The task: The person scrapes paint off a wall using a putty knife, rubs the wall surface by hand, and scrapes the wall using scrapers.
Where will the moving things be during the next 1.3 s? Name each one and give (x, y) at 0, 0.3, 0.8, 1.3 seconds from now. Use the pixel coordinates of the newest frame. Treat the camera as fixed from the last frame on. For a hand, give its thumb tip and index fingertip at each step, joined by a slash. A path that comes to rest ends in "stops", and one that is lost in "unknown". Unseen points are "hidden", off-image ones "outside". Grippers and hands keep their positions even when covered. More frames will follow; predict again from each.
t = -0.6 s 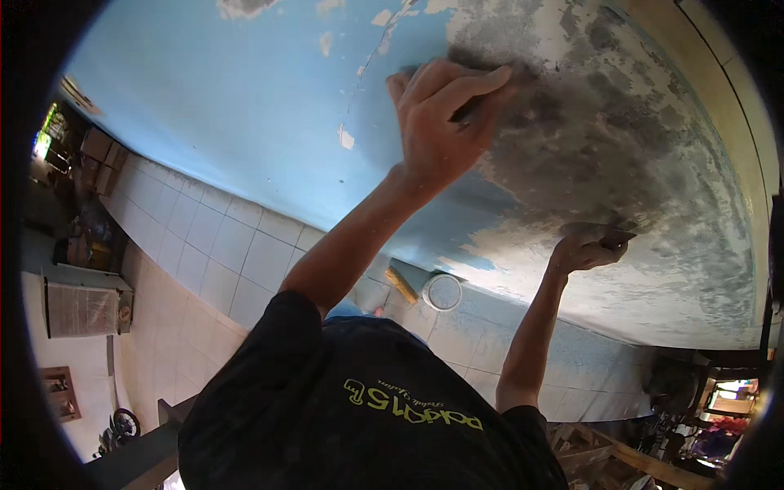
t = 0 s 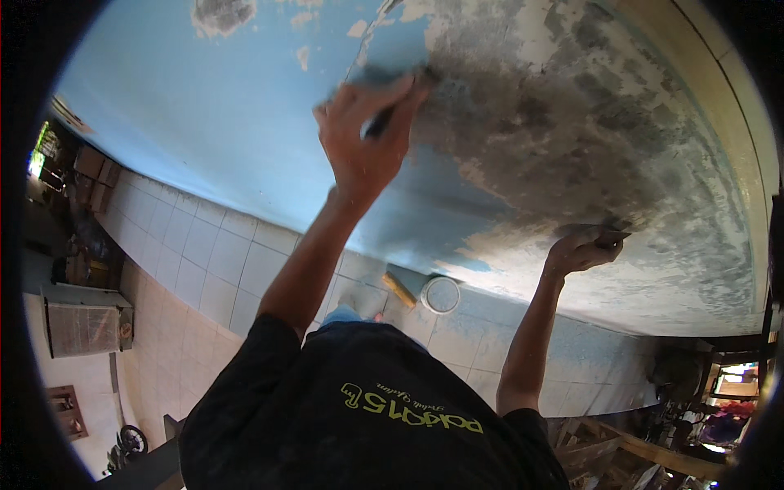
dark-handled paint scraper: (394, 108) (394, 116) (470, 109) (416, 144)
left hand: (416, 100)/(409, 90) (415, 105)/(408, 94) (478, 111)/(479, 98) (433, 121)/(431, 111)

